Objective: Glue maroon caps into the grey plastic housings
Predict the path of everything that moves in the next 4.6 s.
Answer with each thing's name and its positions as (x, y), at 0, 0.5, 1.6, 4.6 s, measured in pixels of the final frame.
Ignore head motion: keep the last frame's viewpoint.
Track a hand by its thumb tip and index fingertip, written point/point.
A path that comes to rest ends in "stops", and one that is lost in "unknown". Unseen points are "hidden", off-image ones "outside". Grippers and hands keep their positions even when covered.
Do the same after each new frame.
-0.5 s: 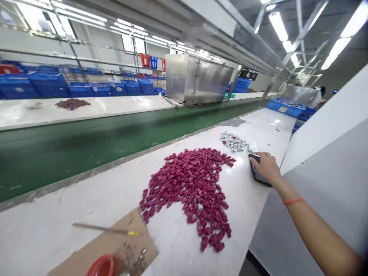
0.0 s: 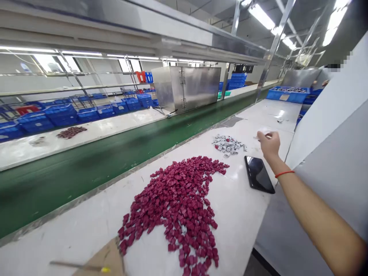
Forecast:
grey plastic housing: hidden outside outside (21, 218)
crumpled white tissue: (226, 204) outside outside hidden

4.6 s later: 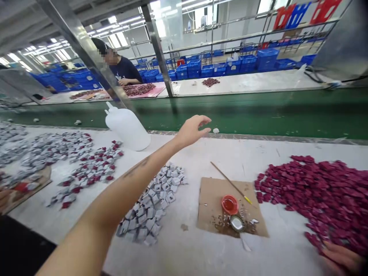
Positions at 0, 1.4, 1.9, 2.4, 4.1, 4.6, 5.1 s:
grey plastic housing: hidden (201, 267) (203, 262) (200, 260) (189, 165) (212, 131) (204, 134)
maroon cap: hidden (233, 224) (226, 222) (226, 224) (193, 161) (216, 131) (208, 135)
left hand: (209, 132)/(209, 127) outside/(208, 265) outside/(213, 267) (214, 275)/(212, 265) (202, 155)/(204, 150) (216, 136)/(215, 132) (178, 201)/(181, 196)

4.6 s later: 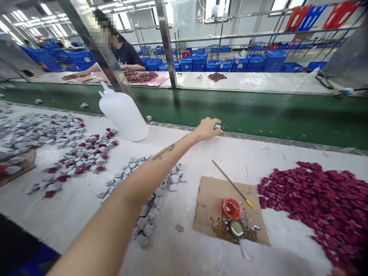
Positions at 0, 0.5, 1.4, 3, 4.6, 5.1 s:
grey plastic housing: (217, 126) (161, 123) stops
maroon cap: (222, 127) (212, 131) (212, 131) (212, 131) hidden hidden
grey plastic housing: hidden hidden outside outside (211, 125) (211, 125)
maroon cap: hidden outside (239, 231) outside (214, 125) (214, 125)
left hand: (220, 133)/(218, 129) (175, 200)/(178, 195) outside outside (189, 179)/(190, 171) (177, 203)/(180, 193)

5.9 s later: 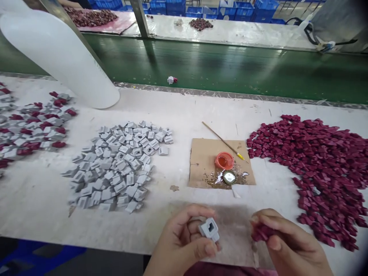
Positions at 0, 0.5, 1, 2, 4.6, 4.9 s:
grey plastic housing: (210, 229) (213, 228) (207, 220) (200, 216) (212, 71) (212, 71)
maroon cap: (263, 232) (236, 178) (228, 178) (207, 214) (216, 72) (216, 72)
left hand: (213, 247)/(210, 215) (215, 238)/(216, 225) (210, 222)/(217, 216) (207, 217)/(210, 213) (164, 156)/(168, 147) (152, 152)/(168, 157)
right hand: (270, 237)/(265, 223) (248, 187)/(237, 180) (242, 184)/(228, 177) (225, 225)/(219, 220) unknown

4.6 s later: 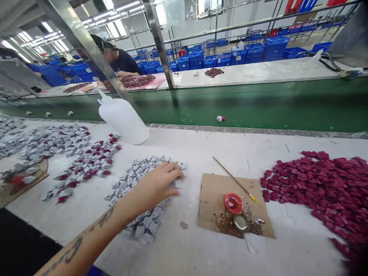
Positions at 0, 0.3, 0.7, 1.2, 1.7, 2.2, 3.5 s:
grey plastic housing: hidden hidden (180, 261) (207, 268) (201, 268) (203, 270) (194, 197)
maroon cap: hidden outside outside (231, 265) (217, 229) (204, 227) (200, 193)
left hand: (176, 189)/(180, 182) (166, 186)/(180, 190) (181, 255)/(190, 260) (214, 275)/(217, 264) outside/(212, 270) outside (203, 186)/(207, 172)

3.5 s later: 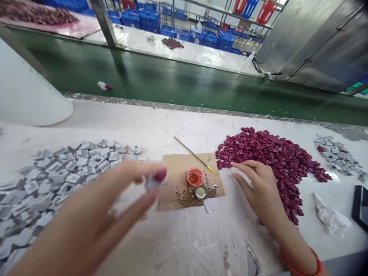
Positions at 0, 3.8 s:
grey plastic housing: (152, 182) (97, 103)
maroon cap: (160, 176) (101, 103)
left hand: (163, 166)/(167, 150) outside/(184, 246)
right hand: (237, 174)/(234, 165) (210, 199)/(199, 196)

